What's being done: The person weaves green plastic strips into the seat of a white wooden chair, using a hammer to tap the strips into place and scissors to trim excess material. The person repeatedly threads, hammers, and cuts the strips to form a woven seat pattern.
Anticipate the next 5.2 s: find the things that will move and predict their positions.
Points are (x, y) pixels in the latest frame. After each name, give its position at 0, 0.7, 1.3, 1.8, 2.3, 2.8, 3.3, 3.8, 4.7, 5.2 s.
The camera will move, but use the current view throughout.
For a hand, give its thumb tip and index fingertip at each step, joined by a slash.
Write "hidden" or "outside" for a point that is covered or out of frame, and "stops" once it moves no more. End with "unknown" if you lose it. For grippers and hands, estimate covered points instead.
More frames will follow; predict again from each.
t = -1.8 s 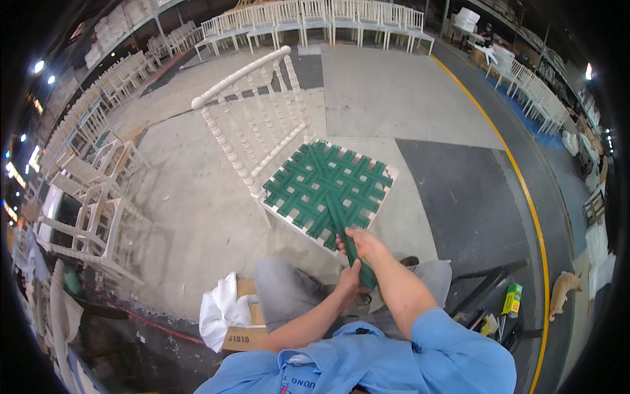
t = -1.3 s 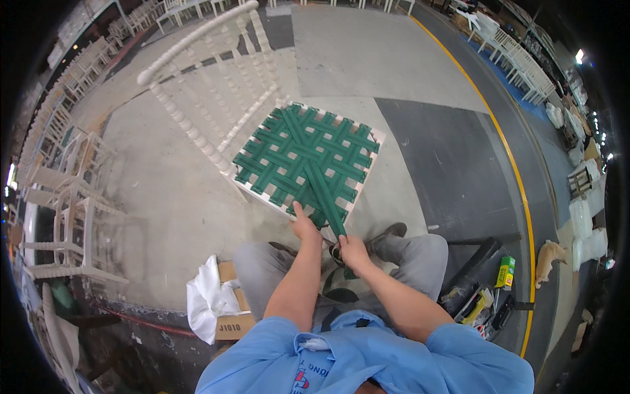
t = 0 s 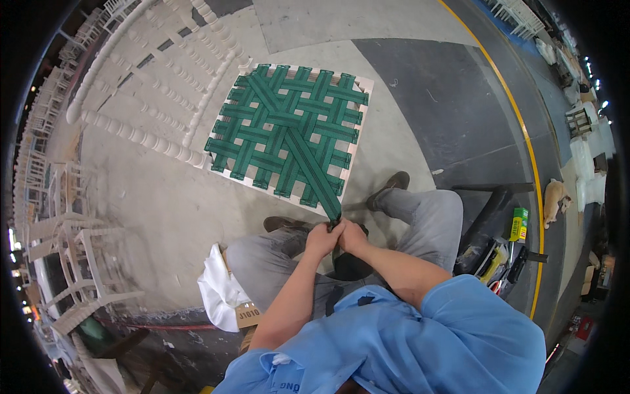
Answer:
green webbing strap: (328, 202) (317, 206) (327, 203) (338, 201) (341, 202) (339, 199) (312, 209) (315, 207) (317, 212) (326, 233)
yellow pneumatic staple gun: (492, 262) (492, 267) (507, 244) (358, 202) (350, 203) (353, 205) (363, 207) (351, 200) (409, 205) (503, 258)
left hand: (343, 224)/(330, 229) (335, 212)/(316, 225) (338, 218)/(326, 230) (344, 215)/(334, 225) (346, 216)/(337, 224) (347, 216)/(340, 224) (311, 168)/(320, 173) (311, 167)/(322, 171) (317, 186)/(322, 188) (327, 213)/(330, 217)
right hand: (337, 227)/(337, 224) (494, 255)/(497, 260) (500, 238)/(506, 228) (338, 195)/(344, 196) (332, 199)/(343, 203) (336, 197)/(343, 201) (345, 199)/(350, 201) (335, 200)/(345, 200) (397, 183)/(397, 190) (505, 242)/(497, 241)

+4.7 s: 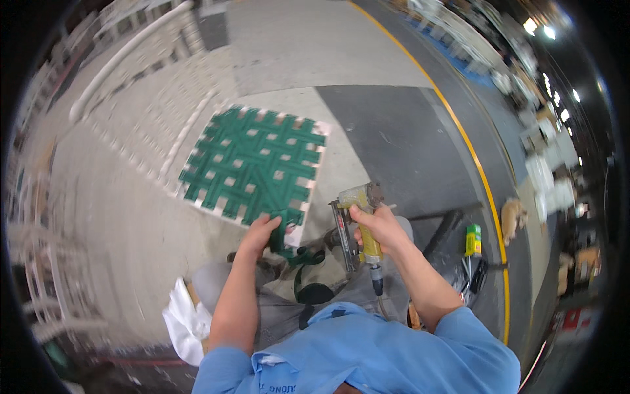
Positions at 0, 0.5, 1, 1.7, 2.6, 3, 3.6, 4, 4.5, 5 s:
white wooden chair with green woven seat: (228, 158) (228, 158) (228, 158) (228, 158) (228, 158) (228, 158) (228, 158) (228, 158) (187, 147) (234, 163)
green webbing strap: (279, 241) (287, 260) (293, 265) (278, 244) (278, 249) (311, 262) (293, 242) (242, 255) (257, 257) (268, 265)
yellow pneumatic staple gun: (361, 225) (459, 268) (454, 276) stops
red-handled scissors: (458, 301) (458, 301) (459, 297) (466, 259) (303, 222) (437, 229) (479, 282) hidden hidden hidden
left hand: (279, 217)/(283, 220) (288, 241)/(291, 247) (286, 246)/(290, 252) (271, 214)/(279, 216) (276, 212)/(280, 215) (313, 261)/(307, 261) (286, 238)/(290, 239) (214, 242)/(220, 239) (243, 251)/(250, 247) (250, 248)/(256, 242)
right hand: (350, 207)/(350, 214) (458, 254)/(451, 255) (455, 292)/(458, 297) (452, 267)/(461, 255) (317, 230)/(309, 217) (418, 233)/(431, 226) (467, 286)/(477, 284) (372, 156)/(374, 151) (256, 163)/(260, 162) (306, 200)/(312, 194)

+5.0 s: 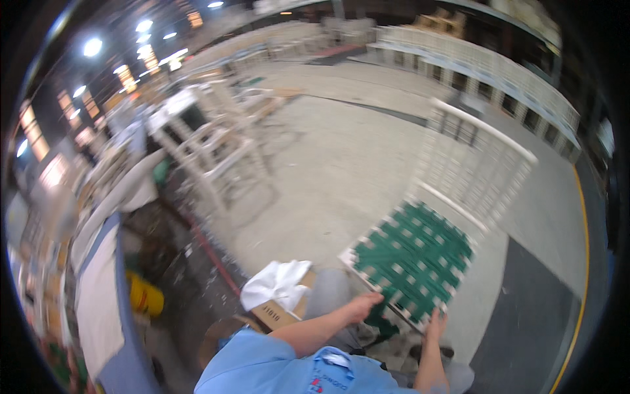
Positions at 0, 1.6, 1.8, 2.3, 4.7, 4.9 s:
white wooden chair with green woven seat: (423, 241) (450, 267) stops
green webbing strap: (377, 315) (419, 325) (429, 321) (422, 286) (421, 330) (425, 327)
left hand: (382, 295)/(388, 297) (418, 280)/(416, 279) (429, 279)/(426, 276) (428, 271)/(424, 270) (425, 264)/(426, 271) (428, 270)/(430, 277)
right hand: (438, 307)/(444, 308) (415, 360)/(416, 358) (430, 350)/(435, 347) (435, 276)/(422, 277) (441, 352)/(459, 344) (446, 319)/(459, 302)

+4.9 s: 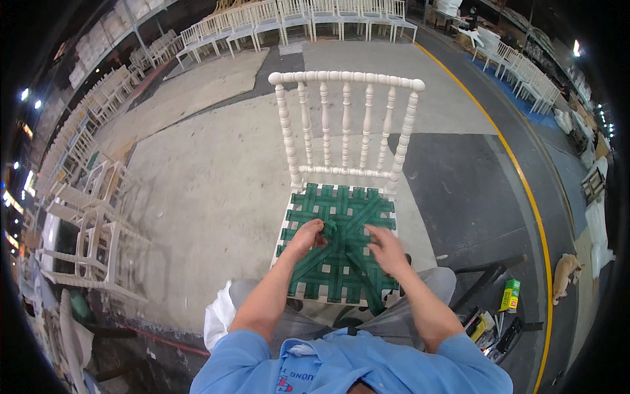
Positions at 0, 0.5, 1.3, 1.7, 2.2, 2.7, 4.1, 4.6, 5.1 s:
green webbing strap: (360, 268) (357, 257) (351, 250) (334, 235) (339, 239) (350, 264) (359, 256) stops
yellow pneumatic staple gun: (475, 328) (475, 328) hidden hidden hidden (477, 324) (328, 193) stops
left hand: (322, 224)/(328, 228) (317, 224)/(315, 219) (318, 223)/(322, 223) (301, 204)/(300, 198) (310, 207)/(305, 197) (311, 200)/(308, 190) (315, 207)/(309, 195) (314, 208)/(312, 202) (314, 210)/(313, 208)
right hand: (371, 250)/(370, 229) (327, 213)/(328, 209) (317, 211)/(316, 209) (308, 192)/(309, 192) (319, 187)/(322, 183) (479, 316)/(481, 320) (310, 189)/(316, 190) (308, 190)/(315, 194) (306, 193)/(313, 196)

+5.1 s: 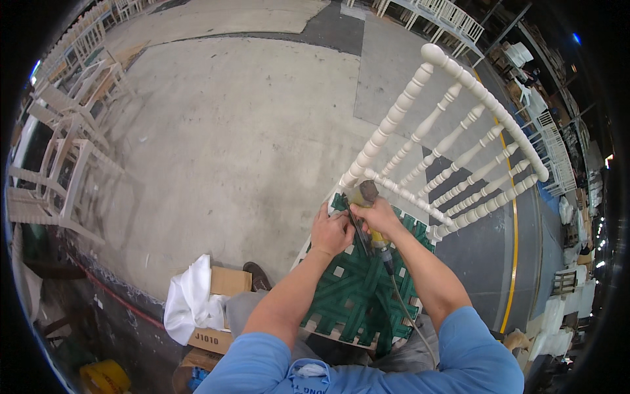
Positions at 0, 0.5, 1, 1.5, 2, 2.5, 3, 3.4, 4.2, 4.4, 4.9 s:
white wooden chair with green woven seat: (382, 238) (382, 238) (382, 238) (382, 222) (383, 214) (386, 206) (386, 206) (386, 206) (376, 203) (374, 200) (368, 196)
green webbing strap: (379, 297) (379, 296) (376, 288) (375, 303) (375, 303) (359, 293) (369, 312) (361, 306) (368, 306) (365, 303) (359, 298)
yellow pneumatic staple gun: (370, 215) (375, 213) (488, 320) (453, 376) (448, 385) stops
left hand: (350, 226)/(348, 221) (350, 223)/(348, 221) (342, 200)/(343, 193) (358, 317)/(349, 323) (343, 296)/(345, 295) (365, 273)/(344, 260) (368, 331)/(367, 331) (343, 296)/(337, 298) (336, 261)/(316, 269) (336, 262)/(318, 269) (370, 310)/(349, 314)
right hand: (353, 205)/(357, 211) (359, 204)/(363, 206) (486, 308)/(484, 309) (467, 365)/(458, 366) (468, 355)/(472, 353) (441, 336)/(444, 328) (378, 284)/(363, 293) (363, 270)/(356, 281) (367, 326)/(360, 336) (362, 319)/(356, 329) (352, 311)/(346, 314)

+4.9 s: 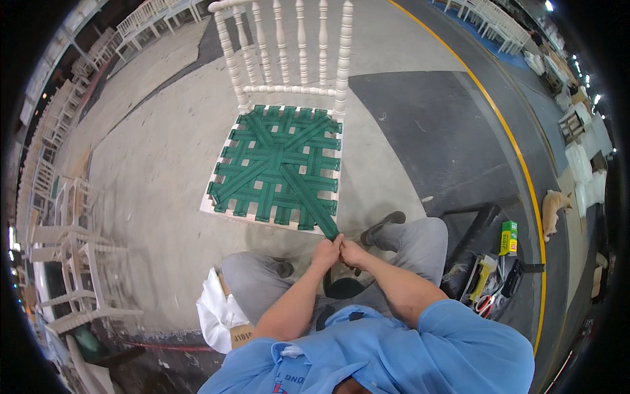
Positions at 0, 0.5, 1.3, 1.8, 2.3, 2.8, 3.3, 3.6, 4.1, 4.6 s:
green webbing strap: (327, 227) (321, 226) (331, 225) (337, 226) (336, 227) (334, 228) (311, 229) (311, 231) (309, 229) (320, 224)
yellow pneumatic staple gun: (481, 276) (481, 276) (447, 226) (348, 219) (344, 221) (359, 221) (349, 218) (344, 219) (338, 224) (483, 245)
left hand: (343, 233)/(333, 248) (333, 233)/(320, 243) (342, 236)/(332, 237) (345, 237)/(336, 233) (345, 238)/(337, 234) (345, 234)/(347, 243) (308, 195)/(319, 200) (309, 196)/(319, 199) (307, 195)/(318, 196) (319, 229)/(312, 220)
right hand: (334, 243)/(333, 250) (471, 258)/(475, 260) (435, 221)/(435, 214) (330, 216)/(336, 215) (325, 222)/(334, 222) (343, 215)/(347, 215) (331, 215)/(338, 217) (328, 218)/(337, 220) (322, 222)/(331, 222) (482, 232)/(480, 233)

